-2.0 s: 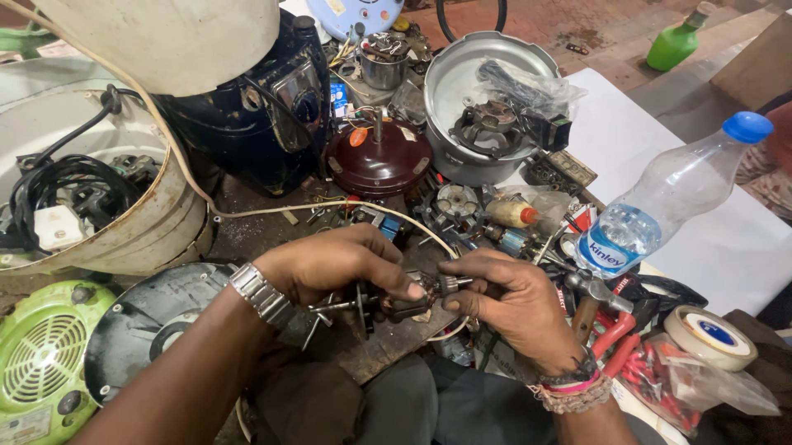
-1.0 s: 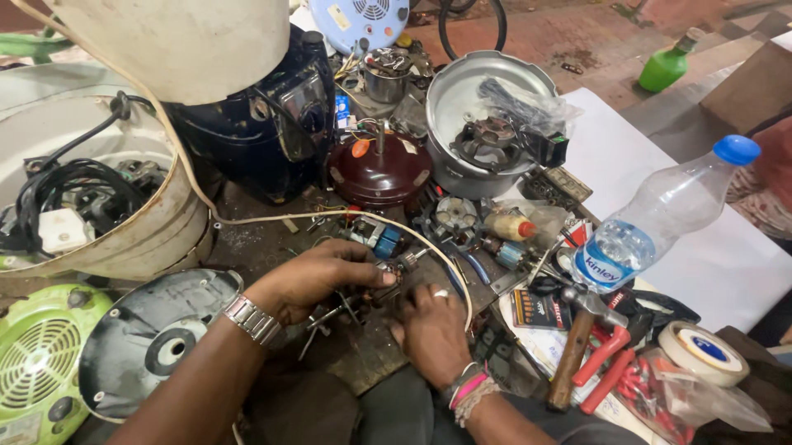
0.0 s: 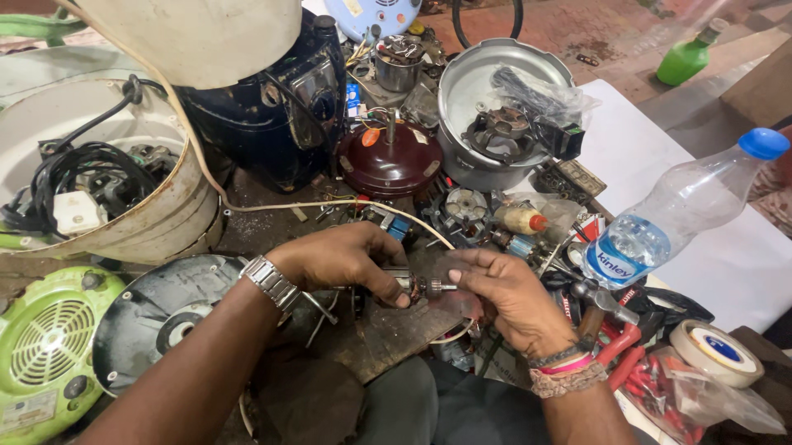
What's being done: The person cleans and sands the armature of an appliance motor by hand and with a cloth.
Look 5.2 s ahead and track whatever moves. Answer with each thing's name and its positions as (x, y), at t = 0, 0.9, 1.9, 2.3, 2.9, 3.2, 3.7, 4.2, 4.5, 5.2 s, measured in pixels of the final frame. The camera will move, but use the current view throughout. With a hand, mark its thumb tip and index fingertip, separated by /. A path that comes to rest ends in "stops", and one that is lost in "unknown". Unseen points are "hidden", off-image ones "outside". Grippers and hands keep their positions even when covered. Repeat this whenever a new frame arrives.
motor armature: (394, 287) (379, 295) (384, 301) (383, 301) (381, 304) stops
small reddish sandpaper piece: (463, 300) (469, 273) (452, 284) (455, 286) (453, 292) (445, 296) (444, 300) (445, 304) (446, 303) (446, 311)
left hand: (400, 304)/(399, 290) (386, 311)/(384, 298) (386, 314)/(391, 305) (387, 306)/(391, 304) (388, 301)/(387, 303) (390, 303)/(385, 306) (392, 301)/(384, 304) (395, 304)/(386, 307) (393, 294)/(391, 303) (390, 296)/(390, 304)
right hand: (458, 269)/(446, 261) (451, 279)/(449, 264) (445, 289)/(440, 274) (447, 288)/(443, 280) (446, 306)/(433, 293) (425, 304)/(424, 290) (424, 305)/(423, 295) (429, 311)/(427, 302) stops

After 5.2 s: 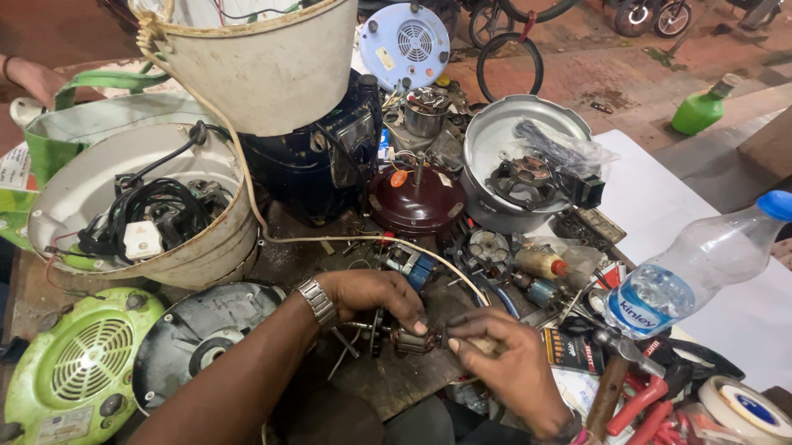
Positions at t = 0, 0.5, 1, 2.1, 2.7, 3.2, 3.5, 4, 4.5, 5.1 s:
motor armature: (411, 340) (407, 341) (408, 341) (410, 347) (412, 348) (422, 351) (428, 349) (425, 343) (429, 361) (407, 365)
small reddish sandpaper piece: (473, 345) (473, 351) (461, 349) (462, 352) (463, 352) (475, 367) (479, 364) (477, 348) (469, 364) (472, 347)
left hand: (419, 327)/(417, 335) (418, 327)/(414, 336) (418, 328)/(417, 336) (421, 336)/(411, 344) (422, 340)/(422, 344) (428, 362)/(433, 357) (413, 366)/(424, 337) (413, 366)/(426, 329) (415, 392)/(437, 344) (409, 392)/(411, 338)
right hand: (453, 347)/(451, 333) (458, 356)/(457, 339) (456, 358)/(456, 341) (455, 368)/(456, 352) (464, 342)/(460, 348) (470, 341)/(465, 352) (470, 338)/(466, 350) (466, 332)/(465, 342) (460, 345)/(460, 356) (478, 316)/(462, 328)

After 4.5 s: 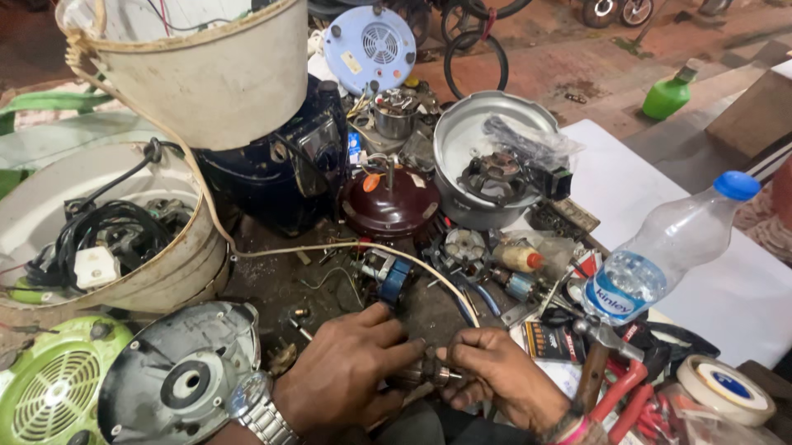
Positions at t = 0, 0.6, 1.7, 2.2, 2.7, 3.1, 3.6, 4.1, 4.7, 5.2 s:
motor armature: (408, 370) (389, 375) (383, 371) (485, 371) (457, 419) (425, 441) outside outside outside hidden
small reddish sandpaper piece: (448, 370) (452, 351) (438, 331) stops
dark brown cloth: hidden hidden hidden (337, 426) (375, 396) (370, 384) (359, 390) (383, 398) (399, 403) (378, 397)
left hand: (396, 403)/(416, 352) (392, 403)/(391, 348) (387, 402)/(382, 356) outside/(442, 408) (360, 439)/(380, 409) (379, 406)/(381, 381) (381, 419)/(372, 378) (390, 416)/(379, 387) (397, 424)/(390, 395) (373, 432)/(369, 404)
right hand: (442, 350)/(443, 360) (458, 319)/(445, 331) (434, 369)/(421, 349) (491, 392)/(472, 359) outside/(444, 402) outside/(423, 414) outside/(426, 410) outside/(423, 418) outside/(434, 428) (420, 441)/(414, 441)

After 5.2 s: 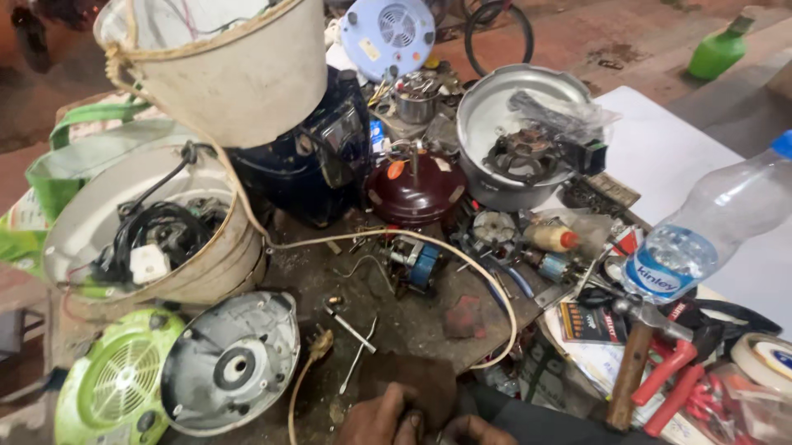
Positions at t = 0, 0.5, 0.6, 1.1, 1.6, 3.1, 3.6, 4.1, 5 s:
motor armature: hidden hidden hidden outside outside outside (481, 417) (492, 408) (494, 407)
dark brown cloth: (411, 383) (407, 380) (411, 388) (411, 388) (417, 396) (406, 425) (400, 433) (400, 433) (363, 433)
left hand: (407, 417)/(402, 389) (405, 418)/(385, 385) (406, 423)/(386, 384) (401, 424)/(377, 384) (416, 425)/(397, 389) (428, 404)/(419, 372) (326, 382)/(362, 379) outside (403, 422)/(412, 393)
right hand: (456, 427)/(450, 427) (453, 434)/(443, 432) (453, 432)/(443, 427) (463, 428)/(445, 432) outside outside/(460, 430) (495, 419)/(465, 393) (509, 408)/(476, 380) (523, 403)/(482, 387)

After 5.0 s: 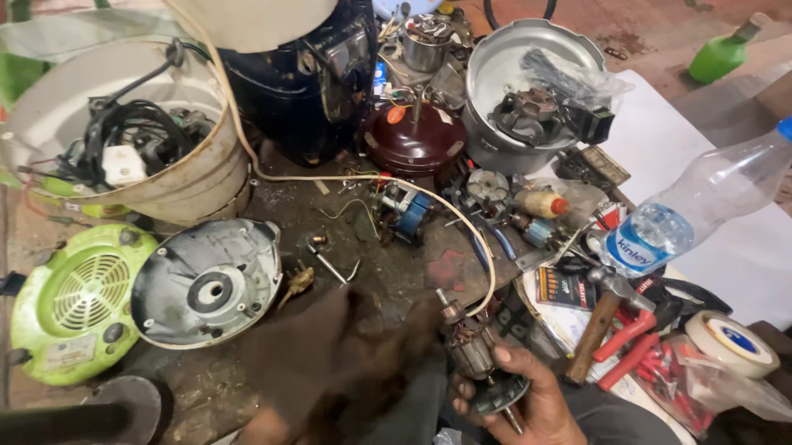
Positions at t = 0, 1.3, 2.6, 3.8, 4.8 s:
motor armature: (474, 351) (437, 379) (464, 345) (475, 293) (478, 250)
dark brown cloth: (340, 365) (382, 342) (404, 317) (403, 274) (389, 335)
left hand: (381, 358)/(392, 333) (377, 373)/(399, 354) (422, 330)/(430, 301) (440, 268)/(459, 255) (502, 277)/(467, 248)
right hand: (505, 349)/(464, 332) (426, 388)/(415, 363) (452, 354)/(447, 320) (492, 282)/(464, 288) (486, 255)/(471, 241)

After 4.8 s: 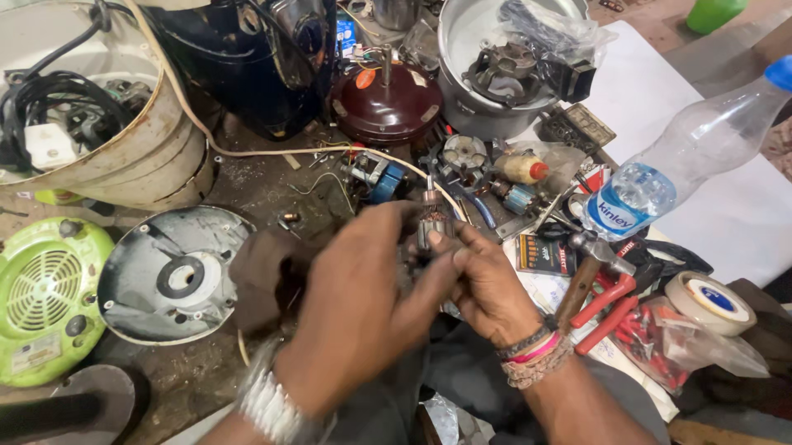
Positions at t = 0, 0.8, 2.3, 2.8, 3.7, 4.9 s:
motor armature: (433, 232) (367, 257) (372, 255) (371, 257) (372, 253) (374, 262)
left hand: (440, 260)/(407, 231) (370, 278)/(364, 244) (366, 276)/(373, 238) (374, 282)/(377, 239) (372, 276)/(382, 233) (376, 283)/(385, 240)
right hand: (440, 237)/(427, 224) (424, 257)/(430, 231) (412, 248)/(405, 243) (412, 255)/(414, 244) (415, 250)/(419, 247) (410, 260)/(419, 264)

